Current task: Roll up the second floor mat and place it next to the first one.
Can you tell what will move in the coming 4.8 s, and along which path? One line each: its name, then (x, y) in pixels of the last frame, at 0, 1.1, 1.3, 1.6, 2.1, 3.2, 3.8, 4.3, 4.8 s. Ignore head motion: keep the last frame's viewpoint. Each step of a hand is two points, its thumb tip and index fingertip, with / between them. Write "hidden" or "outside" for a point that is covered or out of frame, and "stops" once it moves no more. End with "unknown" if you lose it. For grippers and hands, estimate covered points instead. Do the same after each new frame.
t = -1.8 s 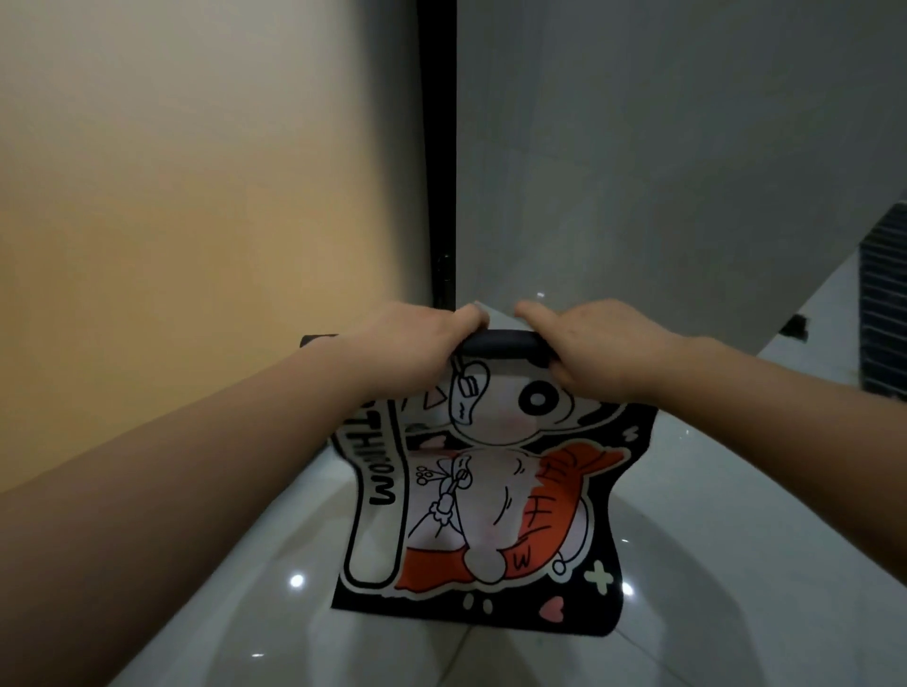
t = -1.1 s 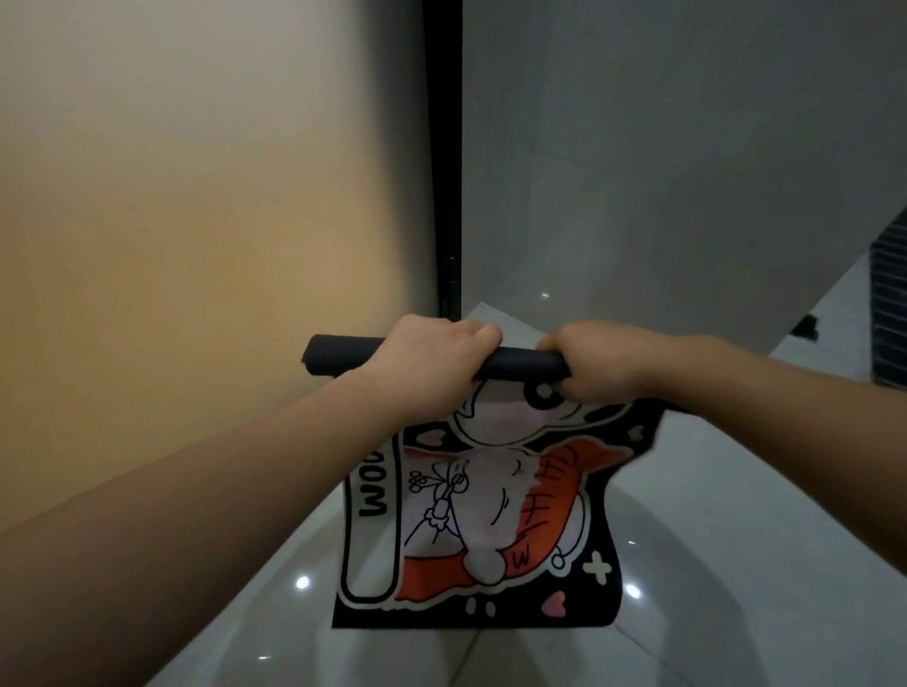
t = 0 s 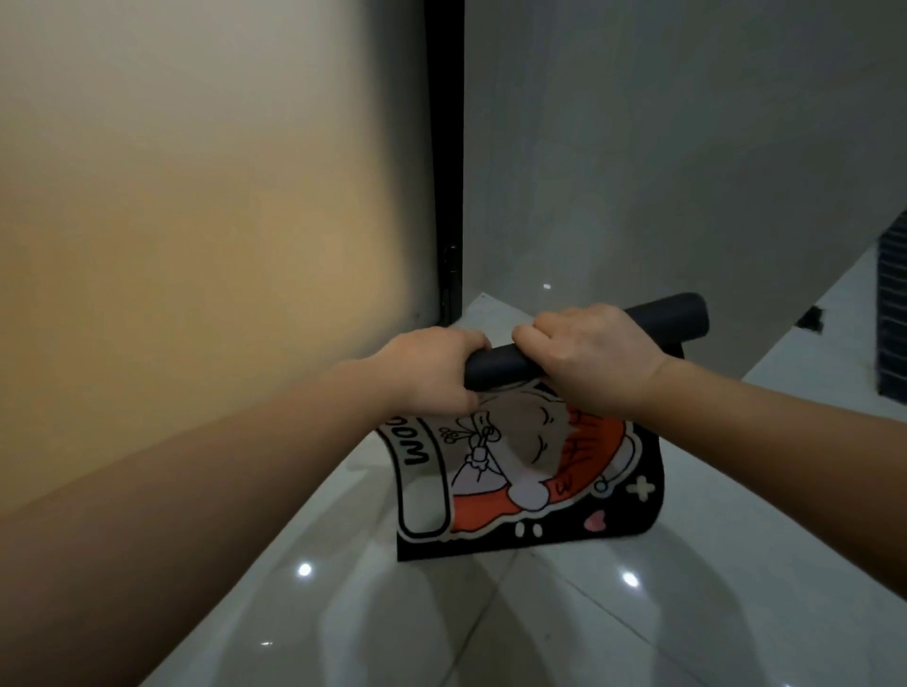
cartoon-print floor mat with dark grey backing: (510, 404) (504, 383) (511, 377) (506, 368) (509, 371) (505, 365) (502, 368) (498, 369) (495, 364)
left hand: (477, 396)/(485, 364) (481, 343)/(487, 323) (481, 378)/(487, 333) (460, 374)/(476, 352) (481, 386)/(486, 321) (476, 396)/(484, 362) (489, 404)/(484, 351) (467, 379)/(475, 335) (476, 397)/(473, 363)
right hand: (550, 359)/(542, 350) (531, 393)/(522, 364) (532, 363)/(530, 347) (530, 367)/(521, 338) (533, 367)/(525, 349) (532, 367)/(520, 343) (528, 372)/(524, 342) (538, 403)/(524, 371) (534, 371)/(518, 342)

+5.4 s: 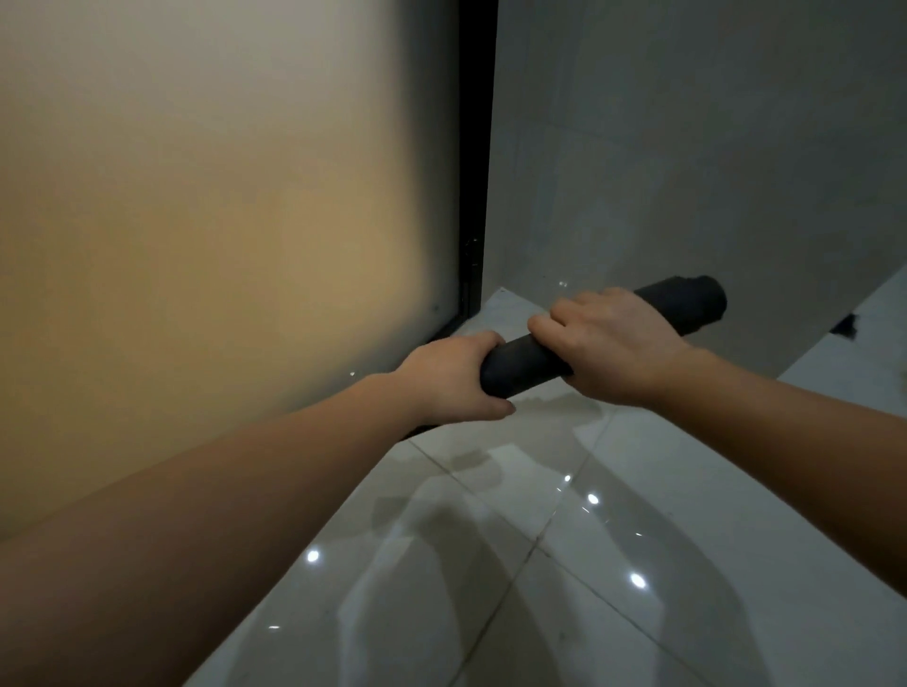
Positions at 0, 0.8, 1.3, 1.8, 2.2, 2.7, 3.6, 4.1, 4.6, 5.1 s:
cartoon-print floor mat with dark grey backing: (524, 364) (562, 404) (547, 416) (559, 422) (473, 458) (342, 501) outside hidden hidden hidden
left hand: (514, 404)/(506, 356) (571, 443)/(557, 406) (570, 452)/(545, 404) (575, 455)/(561, 425) (479, 500)/(477, 469) (343, 545)/(334, 515) outside outside outside outside
right hand: (556, 357)/(545, 338) (573, 349)/(571, 299) (518, 237)/(512, 231) (504, 292)/(506, 293) (560, 431)/(529, 402) (400, 456)/(384, 448) outside outside outside outside

